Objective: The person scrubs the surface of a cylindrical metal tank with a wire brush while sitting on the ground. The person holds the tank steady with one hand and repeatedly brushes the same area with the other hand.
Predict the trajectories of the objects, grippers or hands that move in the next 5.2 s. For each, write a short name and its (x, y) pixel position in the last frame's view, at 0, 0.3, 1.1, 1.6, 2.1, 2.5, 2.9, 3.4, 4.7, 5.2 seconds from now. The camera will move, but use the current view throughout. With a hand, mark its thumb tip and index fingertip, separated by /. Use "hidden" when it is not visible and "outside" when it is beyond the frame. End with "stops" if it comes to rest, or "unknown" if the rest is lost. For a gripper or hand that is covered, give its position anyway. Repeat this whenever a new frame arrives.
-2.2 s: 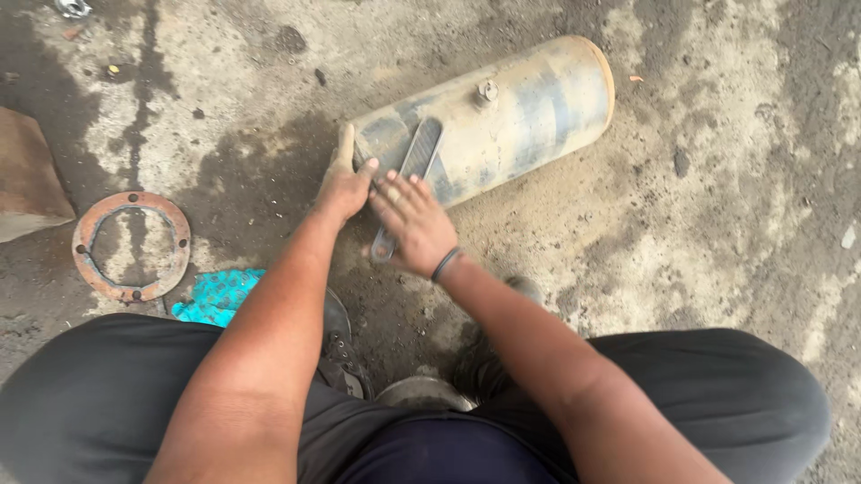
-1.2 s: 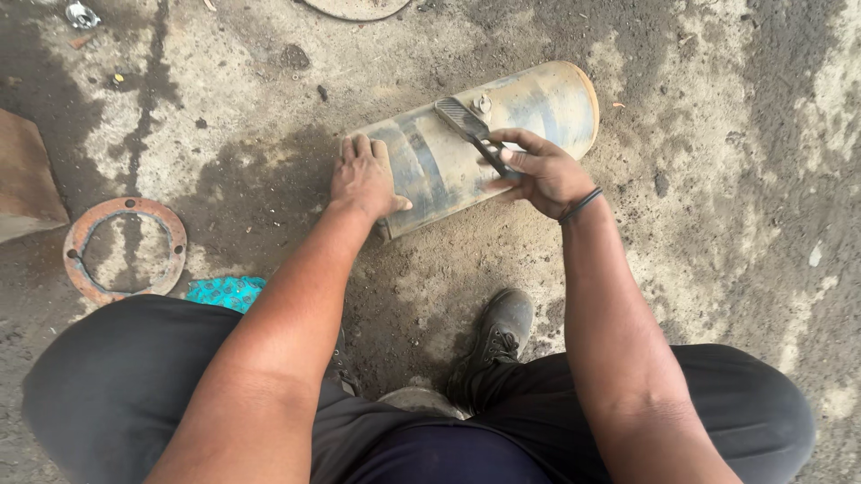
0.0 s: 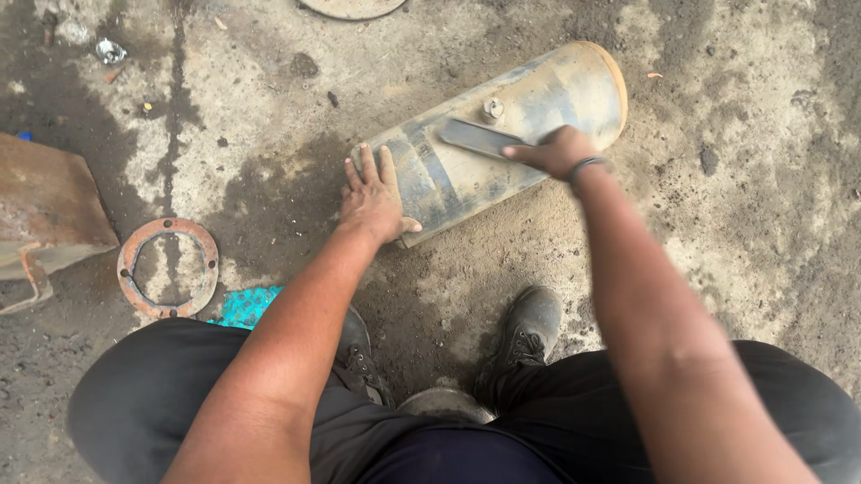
wire brush with dark handle: (503, 145) (537, 144) (475, 154) (476, 155) (476, 168) (483, 182) (551, 187) (562, 158) (545, 156) (553, 165)
right hand: (509, 157)/(543, 163) (537, 157)/(571, 163) (487, 171)/(526, 184) (485, 171)/(523, 185) (487, 183)/(517, 192) (499, 195)/(526, 201) (544, 194)/(575, 201) (555, 173)/(587, 176) (542, 169)/(581, 166) (542, 174)/(580, 169)

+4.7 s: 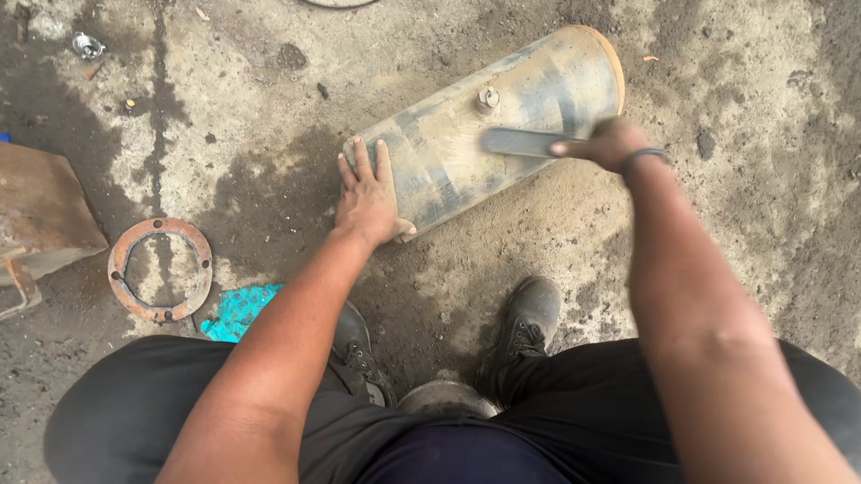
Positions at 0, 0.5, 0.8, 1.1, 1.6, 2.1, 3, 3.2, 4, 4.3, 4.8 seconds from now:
wire brush with dark handle: (546, 145) (555, 154) (481, 165) (484, 173) (467, 190) (471, 163) (475, 157) (524, 146) (458, 180) (540, 162) (521, 173)
right hand: (544, 159)/(584, 155) (544, 164)/(583, 157) (496, 175)/(520, 167) (493, 186)/(518, 173) (481, 201)/(513, 179) (486, 175)/(515, 162) (485, 172)/(523, 164) (530, 160)/(574, 159) (472, 188)/(500, 170) (541, 174)/(581, 171) (530, 187)/(570, 182)

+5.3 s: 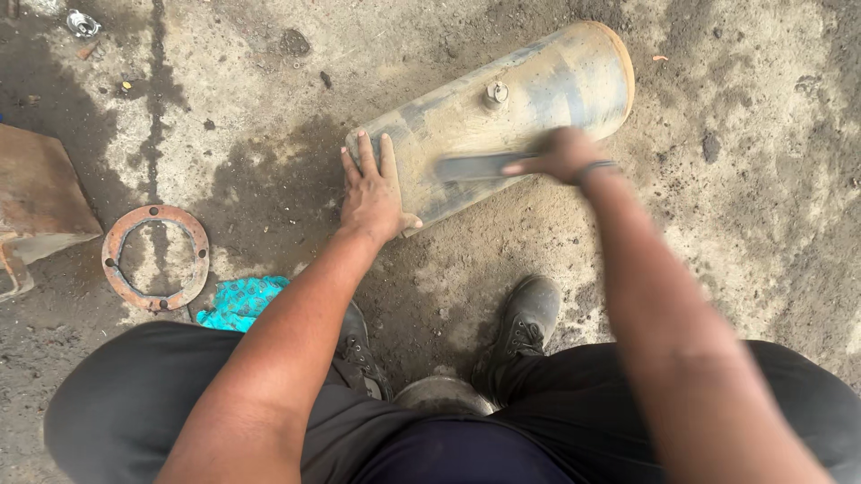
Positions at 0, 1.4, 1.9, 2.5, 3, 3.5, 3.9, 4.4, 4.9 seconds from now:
wire brush with dark handle: (499, 165) (567, 149) (561, 144) (545, 136) (536, 137) (538, 145) (547, 140) (532, 138) (525, 131)
right hand: (506, 179)/(531, 169) (561, 157)/(588, 157) (558, 156)/(601, 167) (543, 145)/(584, 156) (537, 148)/(580, 158) (538, 153)/(575, 168) (539, 147)/(583, 164) (537, 148)/(583, 169) (529, 143)/(569, 168)

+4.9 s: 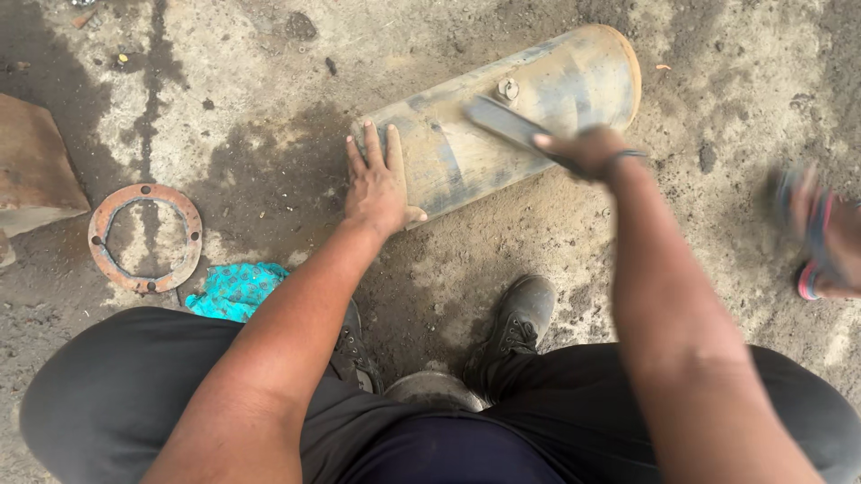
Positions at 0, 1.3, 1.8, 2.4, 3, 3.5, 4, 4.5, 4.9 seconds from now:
wire brush with dark handle: (529, 136) (514, 146) (520, 146) (497, 139) (490, 136) (494, 131) (516, 159) (512, 147) (566, 150)
left hand: (420, 222)/(385, 121) (421, 220)/(385, 121) (425, 222)/(387, 123) (426, 222)/(388, 123) (430, 221)/(389, 122) (431, 220)/(389, 124) (404, 206)/(392, 109) (430, 217)/(389, 120) (430, 217)/(390, 119)
right hand: (533, 148)/(569, 175) (518, 160)/(558, 187) (520, 160)/(560, 188) (500, 152)/(535, 181) (487, 153)/(524, 178) (488, 149)/(524, 175) (515, 172)/(547, 197) (512, 152)/(538, 183) (554, 156)/(587, 179)

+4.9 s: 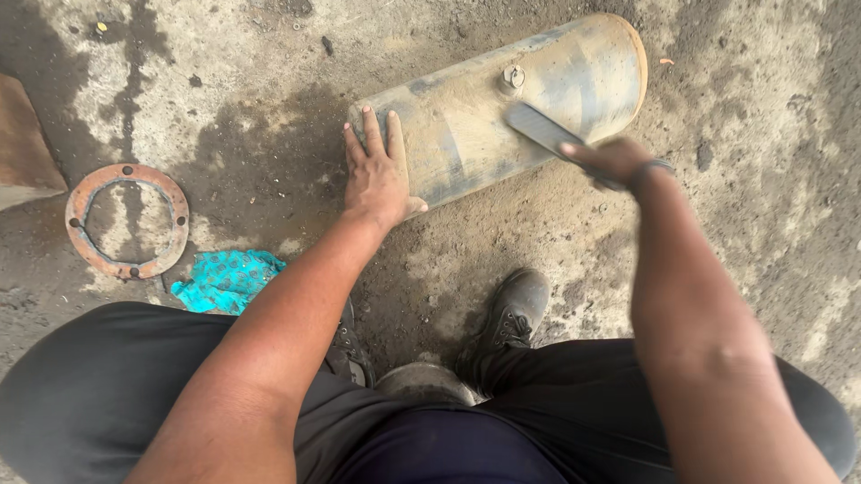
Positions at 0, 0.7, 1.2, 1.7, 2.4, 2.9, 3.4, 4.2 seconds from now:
wire brush with dark handle: (564, 145) (487, 132) (497, 143) (519, 145) (472, 136) (459, 153) (479, 170) (564, 142)
right hand: (552, 152)/(583, 175) (491, 149)/(515, 168) (498, 157)/(523, 181) (509, 158)/(540, 177) (475, 152)/(507, 173) (465, 170)/(496, 171) (485, 183)/(511, 174) (552, 155)/(583, 176)

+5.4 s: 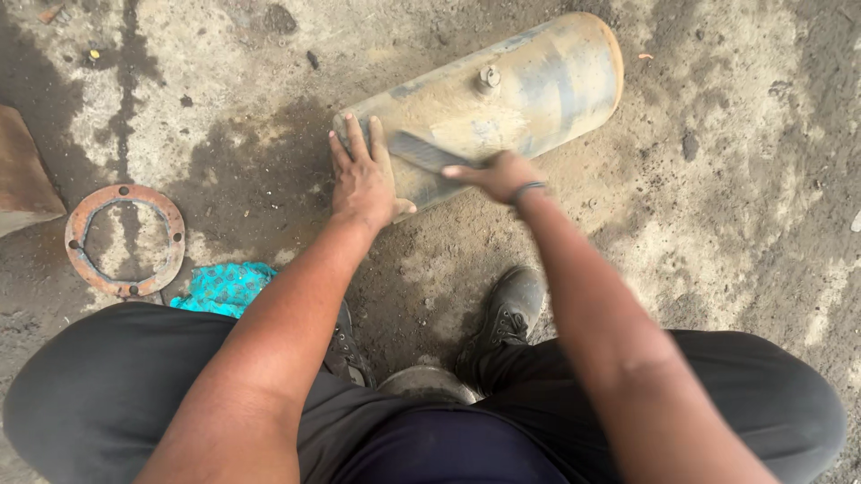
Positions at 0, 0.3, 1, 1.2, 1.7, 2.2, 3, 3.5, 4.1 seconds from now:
wire brush with dark handle: (445, 164) (544, 153) (498, 146) (478, 124) (471, 153) (471, 84) (482, 192) (480, 154) (466, 172)
dusty cylindrical metal tank: (484, 113) (485, 112) (489, 112) (485, 110) (492, 115) (495, 114) (499, 116) (498, 113) (504, 117)
left hand: (414, 212)/(369, 114) (414, 212)/(366, 113) (415, 206)/(372, 108) (415, 200)/(366, 103) (420, 192)/(372, 102) (430, 204)/(383, 96) (434, 198)/(391, 90) (437, 205)/(394, 95) (434, 203)/(390, 97)
right hand: (453, 177)/(488, 184) (534, 162)/(562, 187) (492, 157)/(518, 176) (472, 136)/(504, 166) (494, 206)/(482, 153) (467, 108)/(471, 74) (474, 227)/(492, 186) (469, 193)/(490, 151) (464, 208)/(477, 165)

